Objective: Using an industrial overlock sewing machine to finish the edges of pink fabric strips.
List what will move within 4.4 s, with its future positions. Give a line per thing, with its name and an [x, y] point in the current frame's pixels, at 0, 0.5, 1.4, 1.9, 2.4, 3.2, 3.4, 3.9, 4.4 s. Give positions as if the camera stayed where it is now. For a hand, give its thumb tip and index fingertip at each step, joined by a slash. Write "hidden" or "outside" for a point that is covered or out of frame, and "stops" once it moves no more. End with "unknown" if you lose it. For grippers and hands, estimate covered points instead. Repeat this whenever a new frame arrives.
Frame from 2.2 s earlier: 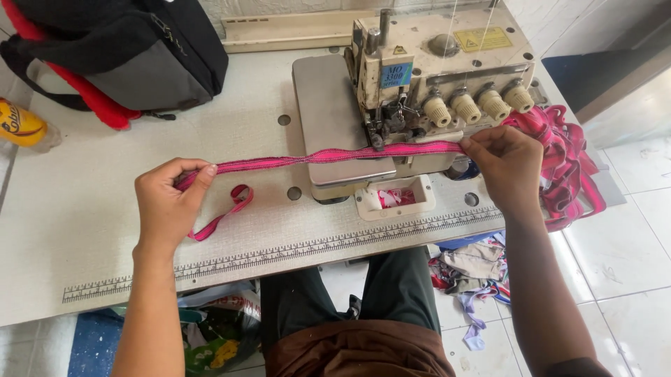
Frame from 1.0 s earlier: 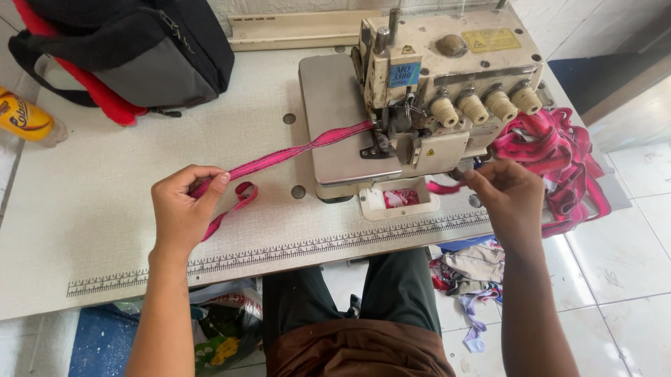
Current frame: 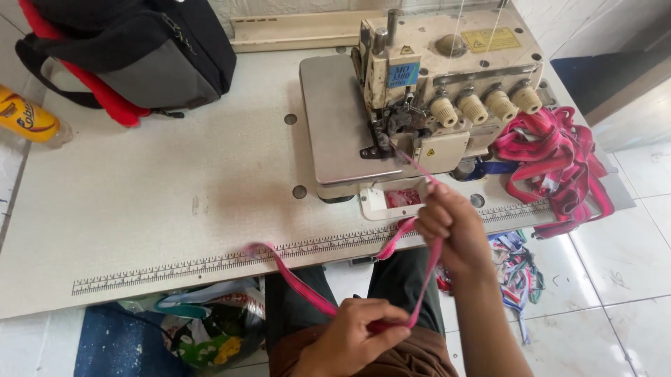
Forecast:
long pink fabric strip: [404, 323] [364, 247] [353, 154] [354, 155] [353, 152] [322, 150] [303, 151] [314, 175] [426, 169]
medium pink fabric strip: hidden hidden hidden hidden hidden hidden [455, 198] [462, 206] [508, 209]
left hand: [409, 331]/[412, 323] [343, 265]/[349, 264] [320, 151]/[319, 152] [322, 152]/[322, 154] [319, 150]/[320, 153] [320, 147]/[319, 148] [318, 140]/[316, 142] [305, 173]/[308, 171] [483, 214]/[489, 209]
right hand: [435, 188]/[424, 194] [458, 165]/[452, 172] [513, 137]/[504, 148] [517, 137]/[508, 147] [518, 138]/[509, 150] [494, 183]/[486, 194] [490, 197]/[481, 209] [490, 204]/[484, 217] [500, 204]/[492, 218]

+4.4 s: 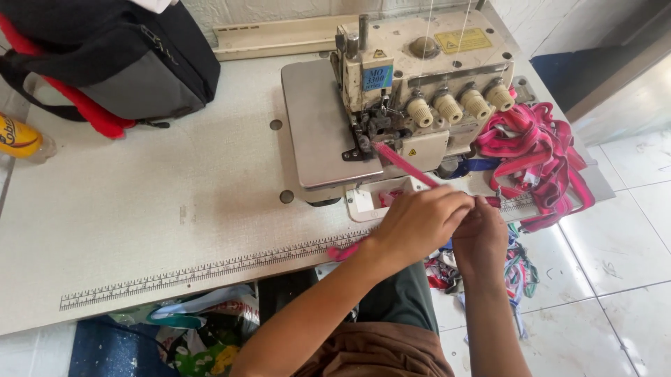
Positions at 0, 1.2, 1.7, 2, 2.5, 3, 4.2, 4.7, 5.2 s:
long pink fabric strip: [404, 165] [97, 218] stops
medium pink fabric strip: [491, 202] [418, 215] [372, 178] [372, 172] [368, 178] [370, 190] [470, 281] [472, 283] [471, 286]
left hand: [465, 208]/[470, 202] [397, 260]/[400, 188] [376, 158]/[384, 151] [337, 140]/[344, 139] [299, 184]/[306, 175] [316, 218]/[316, 207] unknown
right hand: [483, 198]/[475, 212] [408, 219]/[406, 228] [381, 209]/[376, 193] [431, 207]/[416, 206] [441, 167]/[436, 171] [438, 153]/[429, 158] [406, 201]/[400, 213] [408, 203]/[400, 214] [408, 206]/[406, 219]

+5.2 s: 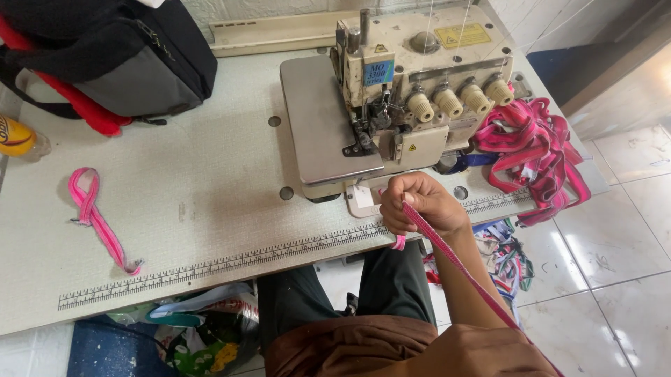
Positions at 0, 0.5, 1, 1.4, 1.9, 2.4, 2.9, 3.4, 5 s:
medium pink fabric strip: [467, 275] [467, 274] [342, 156] [340, 159] stops
left hand: outside outside [273, 162]/[281, 156] [272, 162]/[278, 156] [288, 191]/[287, 191] stops
right hand: [404, 198]/[402, 212] [412, 187]/[412, 201] [417, 145]/[408, 154] [407, 147]/[400, 157] [402, 174]/[398, 182] [408, 173]/[401, 180] [408, 173]/[403, 180] [410, 172]/[400, 178] [471, 167]/[448, 189]

